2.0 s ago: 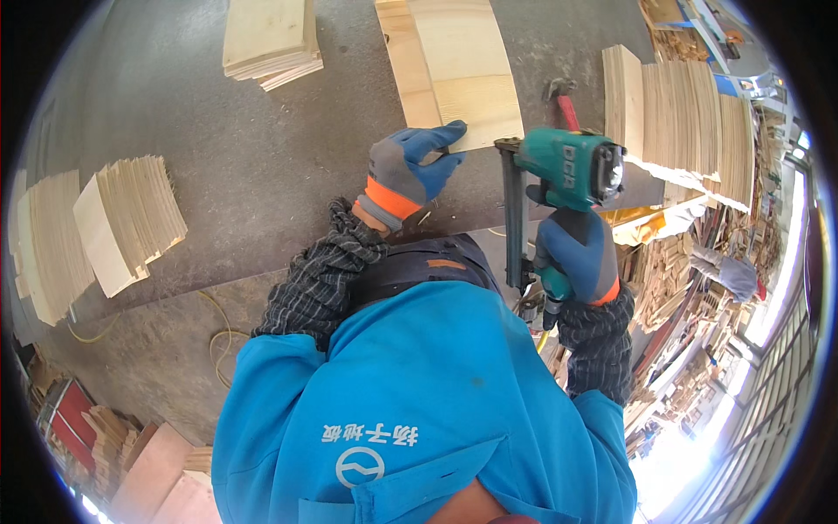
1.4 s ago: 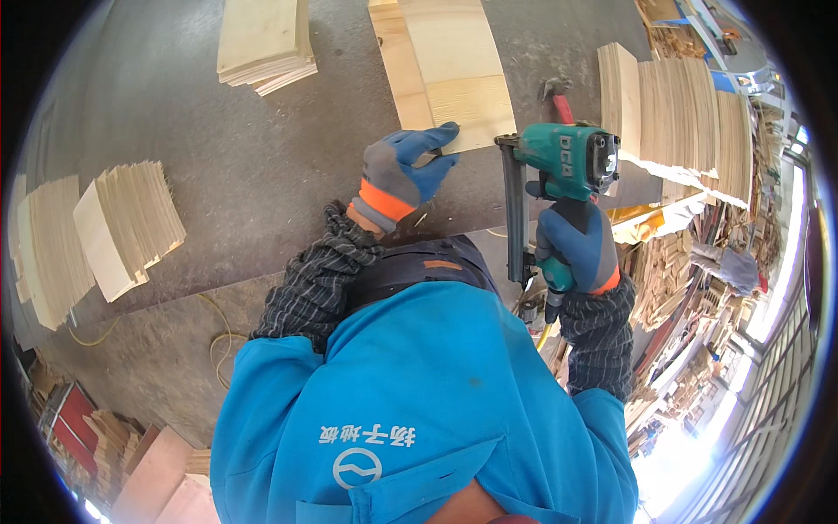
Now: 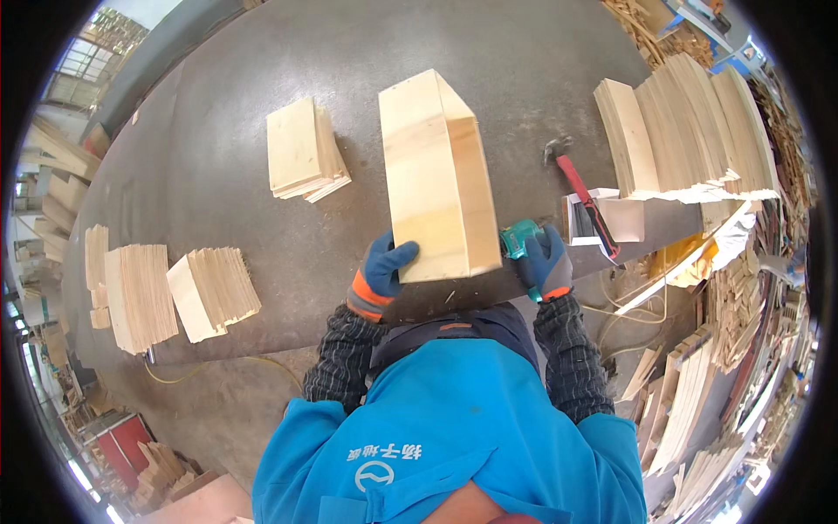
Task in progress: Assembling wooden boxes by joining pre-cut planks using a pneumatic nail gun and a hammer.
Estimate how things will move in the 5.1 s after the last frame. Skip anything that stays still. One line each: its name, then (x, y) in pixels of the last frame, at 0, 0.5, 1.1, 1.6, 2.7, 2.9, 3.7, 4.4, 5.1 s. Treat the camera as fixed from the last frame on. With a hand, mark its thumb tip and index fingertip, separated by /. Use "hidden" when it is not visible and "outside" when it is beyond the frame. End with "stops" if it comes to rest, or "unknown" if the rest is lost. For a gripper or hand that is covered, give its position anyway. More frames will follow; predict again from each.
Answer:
wooden box frame: (437, 181) (461, 214) (446, 203) (442, 207) (441, 200) (441, 200) (441, 200) hidden hidden
knotted plywood panel: (117, 299) (117, 299) (117, 299) (117, 304) (115, 309) (118, 284) (486, 301) (442, 204) (456, 187)
left hand: (415, 242)/(427, 226) (365, 250)/(374, 246) (238, 369)/(236, 370) (143, 342)/(151, 341) (142, 353)/(140, 349) (156, 355)/(151, 339) (374, 301)/(358, 285) (388, 287)/(364, 265) (398, 250)/(391, 225)
right hand: (532, 240)/(549, 228) (502, 229)/(502, 224) (483, 211)/(479, 217) (524, 203)/(515, 208) (574, 241)/(565, 253) (566, 214)/(571, 206) (563, 219)/(546, 189) (531, 198)/(548, 165) (549, 214)/(547, 189)

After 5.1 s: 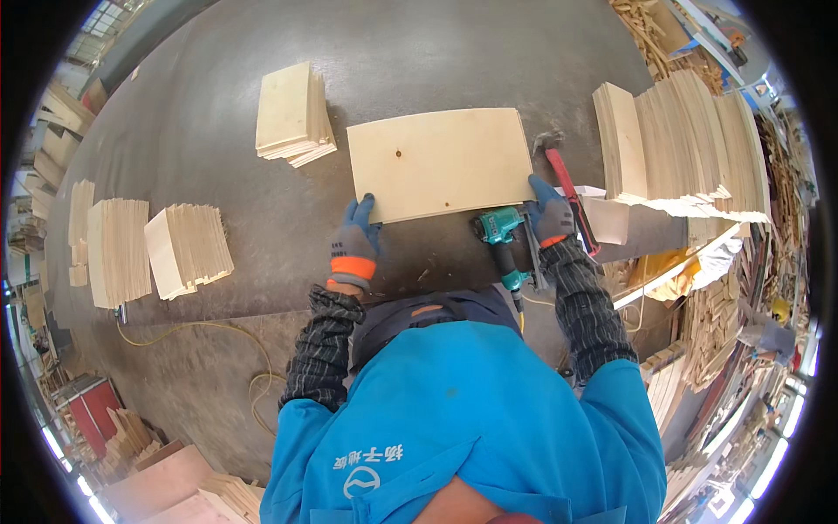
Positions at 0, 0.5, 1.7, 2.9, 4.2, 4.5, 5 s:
teal pneumatic nail gun: (505, 244) (505, 244) (505, 244) (505, 244) (580, 241) (573, 224) (570, 222)
knotted plywood panel: (440, 164) (448, 158) (451, 158) (457, 157) (463, 155) (458, 157) (455, 158)
left hand: (375, 222)/(371, 195) (372, 221)/(371, 194) (376, 219)/(375, 197) (486, 211)/(489, 192) stops
right hand: (531, 204)/(533, 178) (533, 205)/(537, 183) (535, 205)/(534, 184) (537, 207)/(530, 186) (570, 263)/(562, 254) (568, 242)/(561, 231) (566, 239)/(559, 230)

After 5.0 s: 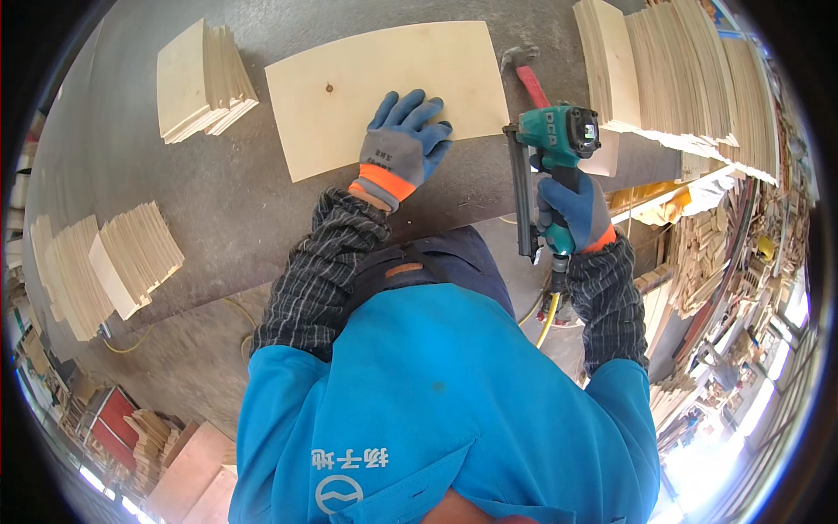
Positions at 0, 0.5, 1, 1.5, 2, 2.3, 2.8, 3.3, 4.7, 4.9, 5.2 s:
teal pneumatic nail gun: (553, 168) (552, 168) (590, 203) (505, 234) (375, 233) (334, 209) (330, 203) (330, 205) (489, 244) (473, 226) (443, 196)
knotted plywood panel: (388, 94) (387, 95) (388, 92) (376, 95) (366, 98) (367, 93) (364, 90) (365, 88) (384, 92) stops
left hand: (446, 142)/(448, 131) (447, 141)/(448, 131) (443, 142)/(443, 128) (310, 176)/(300, 148) (316, 169)/(309, 147) (319, 167)/(311, 144) (320, 168)/(315, 145) (323, 172)/(317, 145) (405, 149)/(410, 112) stops
right hand: (547, 184)/(537, 169) (546, 182)/(538, 170) (586, 217)/(582, 229) (500, 254)/(496, 260) (379, 258)/(376, 225) (340, 230)/(348, 220) (333, 224)/(342, 203) (335, 228)/(343, 210) (478, 258)/(480, 230) (466, 241)/(468, 212) (436, 214)/(434, 195)

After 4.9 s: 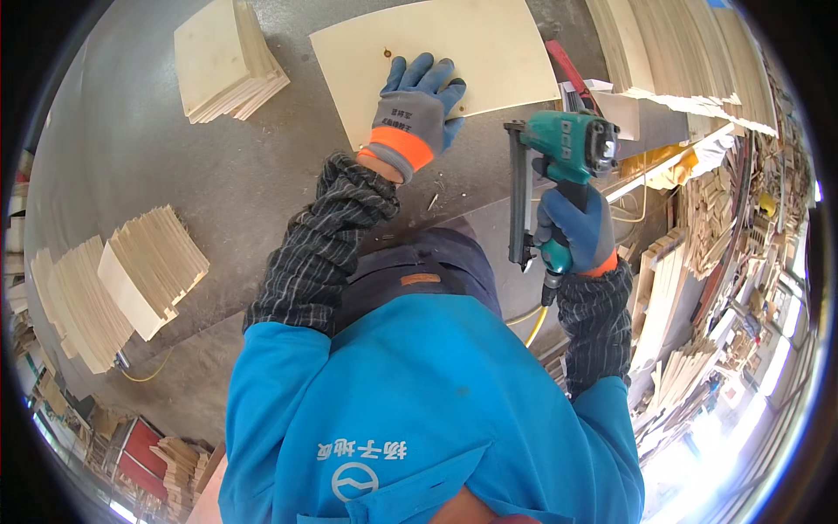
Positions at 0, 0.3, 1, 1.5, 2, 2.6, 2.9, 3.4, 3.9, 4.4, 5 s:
teal pneumatic nail gun: (559, 181) (529, 154) (529, 151) (550, 148) (551, 145) (575, 142) (575, 142) (600, 144) (593, 138) (598, 139) (555, 176)
right hand: (552, 196)/(542, 172) (520, 173)/(508, 157) (522, 169)/(508, 153) (541, 160)/(529, 147) (544, 159)/(530, 145) (569, 151)/(557, 137) (569, 151)/(556, 139) (595, 152)/(582, 140) (588, 146)/(578, 134) (596, 145)/(580, 138) (550, 195)/(531, 173)

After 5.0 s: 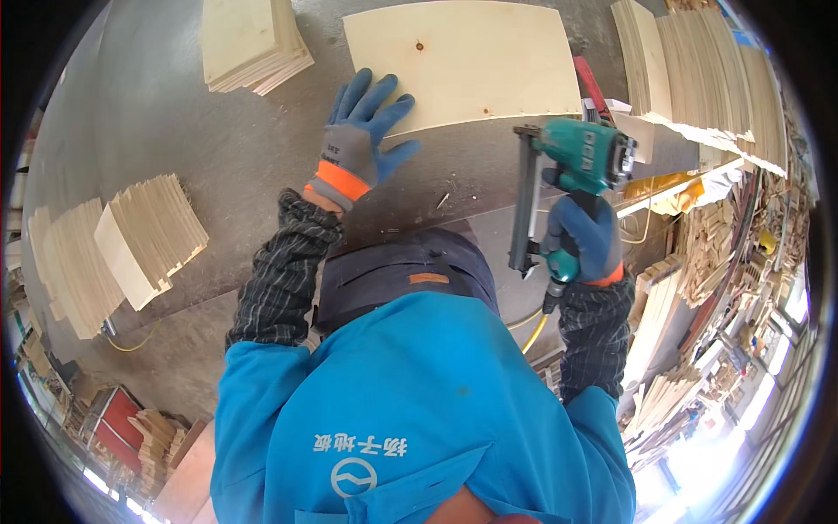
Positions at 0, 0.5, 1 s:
teal pneumatic nail gun: (572, 189) (512, 168) (511, 166)
right hand: (566, 208)/(549, 183) (504, 183)/(494, 167) (502, 183)/(493, 163)

